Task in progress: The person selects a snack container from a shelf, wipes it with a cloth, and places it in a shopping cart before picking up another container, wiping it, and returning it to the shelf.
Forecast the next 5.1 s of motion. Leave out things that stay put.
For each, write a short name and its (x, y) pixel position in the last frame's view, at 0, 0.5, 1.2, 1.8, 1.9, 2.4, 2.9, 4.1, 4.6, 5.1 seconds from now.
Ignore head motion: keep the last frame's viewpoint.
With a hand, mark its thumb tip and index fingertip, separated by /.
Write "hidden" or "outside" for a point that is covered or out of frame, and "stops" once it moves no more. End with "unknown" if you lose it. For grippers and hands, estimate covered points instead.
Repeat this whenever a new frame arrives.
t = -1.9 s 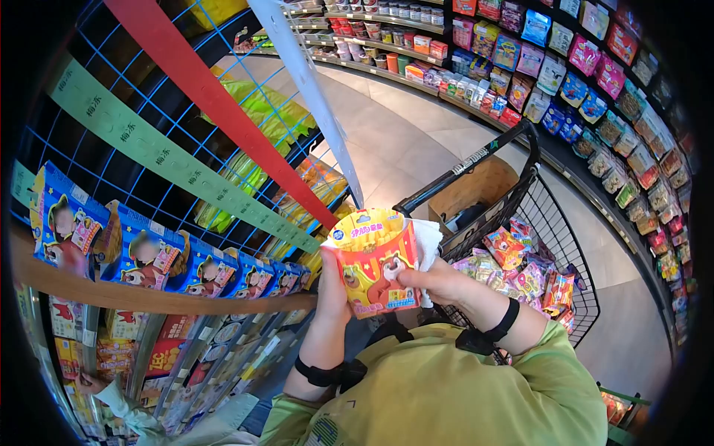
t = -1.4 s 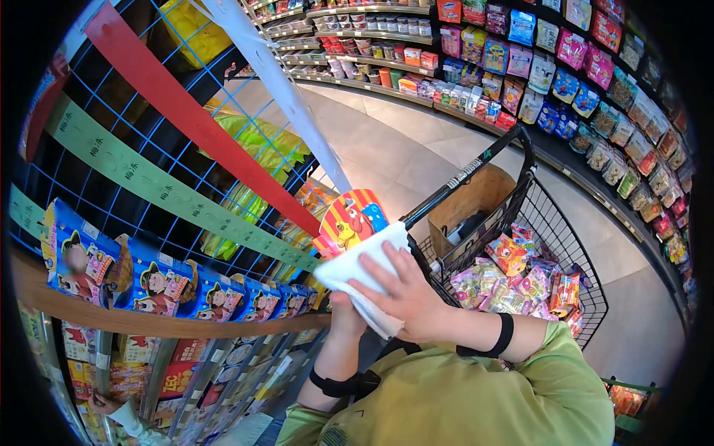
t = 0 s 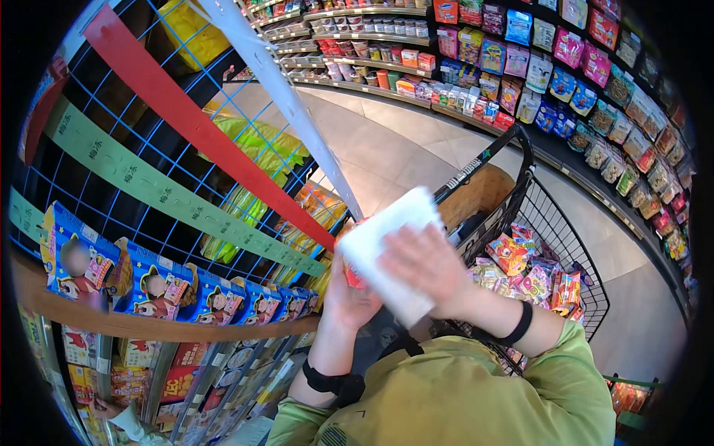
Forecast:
red and yellow fries-shaped snack box: (350, 259) (356, 242) (386, 252) (390, 256) (368, 252) (349, 261) (421, 263) (347, 286) (339, 274) (343, 273)
white cloth: (393, 254) (410, 282) (441, 217) (440, 236) (407, 255) (393, 265) (531, 286) hidden hidden hidden
left hand: (343, 250)/(377, 239) (328, 245)/(362, 232) (372, 274)/(384, 244) (401, 281)/(378, 237) (390, 286)/(385, 245) (353, 292)/(378, 246) (399, 277)/(422, 246) (319, 299)/(308, 283) (297, 264)/(282, 260) (306, 259)/(288, 260)
right hand: (408, 281)/(387, 247) (426, 302)/(400, 281) (438, 247)/(428, 216) (417, 279)/(417, 238) (415, 293)/(409, 246) (422, 304)/(399, 266) (538, 283)/(537, 273) (354, 294)/(335, 261) (344, 281)/(325, 253) (348, 278)/(330, 252)

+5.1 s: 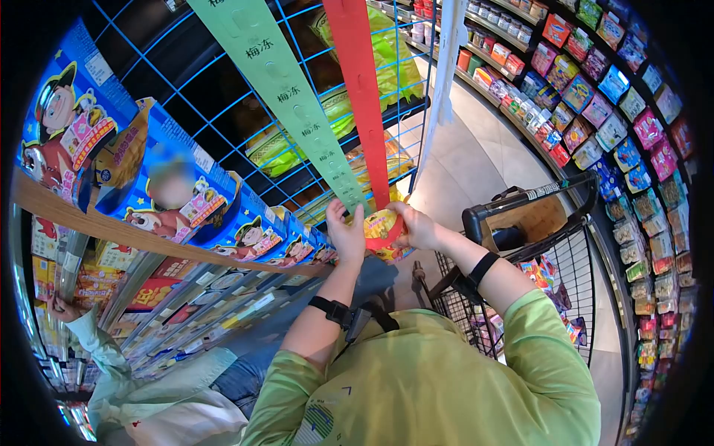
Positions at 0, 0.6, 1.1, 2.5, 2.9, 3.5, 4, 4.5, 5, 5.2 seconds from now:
red and yellow fries-shaped snack box: (384, 233) (385, 239) (385, 250) (350, 228) (345, 222) stops
white cloth: hidden hidden hidden hidden (540, 360) (532, 367) (553, 364) (586, 392) (628, 327) (615, 297)
red and yellow fries-shaped snack box: (564, 340) (564, 340) (564, 340) (564, 340) (564, 340) (564, 340) (564, 340) (563, 343) (560, 313) (541, 289)
left hand: (358, 206)/(336, 198) (358, 211)/(361, 215) (370, 227)/(370, 220) (347, 248)/(333, 226) (394, 263)/(398, 247) (516, 311)/(522, 299) (565, 332)/(578, 326) (561, 340)/(585, 346) (556, 329)/(588, 298) (541, 312)/(573, 275)
right hand: (396, 243)/(388, 208) (399, 250)/(388, 213) (399, 260)/(384, 220) (369, 232)/(361, 209) (413, 269)/(411, 247) (525, 365)/(532, 354) (530, 372)/(533, 361) (561, 399)/(566, 386) (591, 332)/(603, 317) (567, 306)/(585, 281)

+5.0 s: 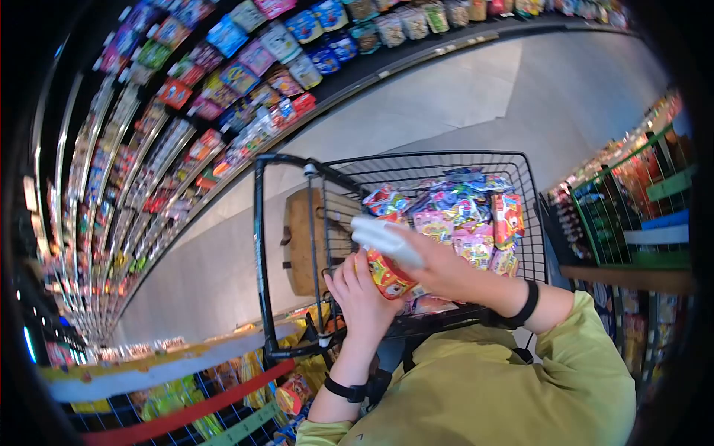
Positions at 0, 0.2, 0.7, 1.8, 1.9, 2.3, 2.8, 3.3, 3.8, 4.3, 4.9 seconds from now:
white cloth: (385, 241) (311, 299) (310, 339) (217, 434) (244, 426) (232, 374) (238, 417) (242, 375) (231, 396) (259, 371) (228, 400)
red and yellow fries-shaped snack box: (388, 271) (342, 310) (281, 346) (256, 338) (269, 344) (283, 391) (274, 357) (266, 376) (269, 360) (269, 343) (278, 369)
left hand: (400, 292)/(361, 253) (361, 323)/(313, 299) (301, 365)/(243, 360) (268, 408)/(260, 382) (266, 413)/(257, 391) (246, 427)/(276, 370) (254, 403)/(271, 360) (243, 415)/(255, 364) (250, 393)/(257, 360) (258, 390)/(239, 372) (281, 401)/(268, 366)
right hand: (407, 262)/(396, 225) (346, 316)/(327, 274) (360, 313)/(341, 309) (292, 424)/(246, 416) (305, 422)/(261, 433) (265, 341)/(252, 322) (302, 414)/(259, 413) (278, 343)/(268, 322) (270, 386)/(254, 364) (270, 372)/(265, 340) (272, 379)/(247, 355)

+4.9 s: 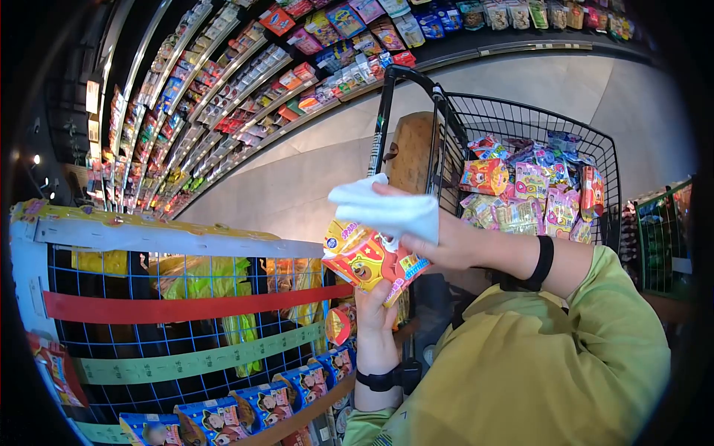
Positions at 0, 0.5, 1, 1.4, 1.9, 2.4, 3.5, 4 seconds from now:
white cloth: (385, 210) (360, 265) (403, 238) (404, 177) (397, 258) (389, 223) (394, 280) (459, 134)
red and yellow fries-shaped snack box: (374, 259) (381, 222) (378, 276) (344, 255) (347, 254) (337, 252) (405, 221) (365, 246)
left hand: (382, 285)/(370, 249) (403, 276)/(367, 248) (393, 293)/(361, 254) (316, 267)/(337, 246) (325, 262)/(362, 238) (348, 270)/(343, 249) (395, 271)/(368, 242) (395, 271)/(361, 243)
right hand: (400, 239)/(377, 206) (390, 304)/(357, 264) (425, 251)/(395, 239) (419, 215)/(398, 176) (420, 269)/(381, 274) (418, 261)/(388, 223) (439, 294)/(388, 287) (456, 176)/(443, 144)

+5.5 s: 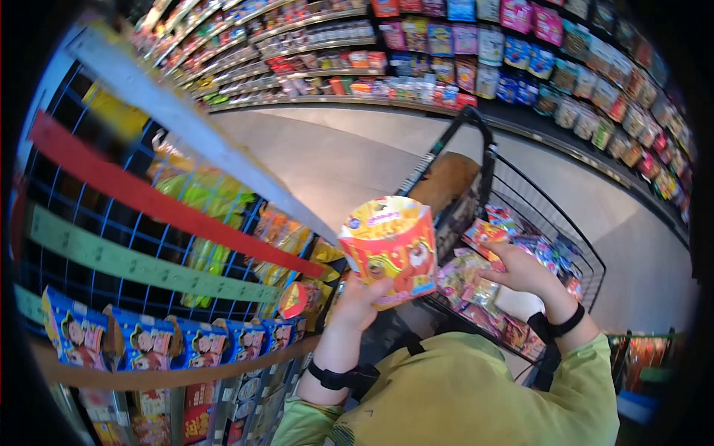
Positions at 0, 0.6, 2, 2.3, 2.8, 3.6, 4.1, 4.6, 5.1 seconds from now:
red and yellow fries-shaped snack box: (389, 251) (321, 295) (324, 298) (299, 298) (308, 299) (303, 307) (300, 305) (283, 292) (275, 291)
left hand: (388, 282)/(384, 247) (310, 331)/(278, 298) (241, 285)/(258, 280) (245, 288)/(262, 283) (249, 291)/(266, 283) (257, 295)/(274, 289) (262, 294)/(270, 288) (255, 294)/(254, 290) (260, 315)/(227, 308)
right hand: (484, 282)/(484, 245) (322, 317)/(308, 274) (325, 311)/(315, 280) (301, 311)/(289, 283) (310, 310)/(300, 281) (295, 317)/(289, 290) (296, 317)/(289, 289) (287, 309)/(277, 280) (298, 301)/(288, 270)

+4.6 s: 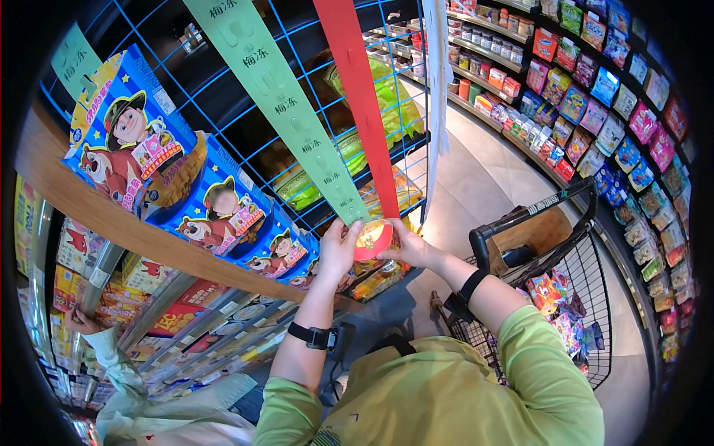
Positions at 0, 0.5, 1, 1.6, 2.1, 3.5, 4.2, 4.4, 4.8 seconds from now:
white cloth: hidden (585, 334) (568, 354) (570, 342) (608, 369) (546, 275) (588, 259) (582, 264) (560, 307)
red and yellow fries-shaped snack box: hidden (546, 294) (546, 294) (548, 297) (538, 298) (501, 247) (513, 261) (512, 256) (518, 242)
left hand: (358, 225)/(355, 221) (400, 249)/(369, 223) (554, 278)/(560, 270) (554, 304)/(568, 288) (541, 304)/(565, 287) (517, 280)/(540, 241) (538, 285)/(556, 233) (541, 283)/(558, 235) (531, 267)/(550, 216)
right hand: (377, 257)/(380, 224) (413, 256)/(417, 221) (569, 344)/(575, 334) (559, 356)/(563, 349) (617, 373)/(615, 365) (530, 305)/(537, 267) (553, 286)/(581, 251) (543, 292)/(570, 254) (557, 326)/(551, 301)

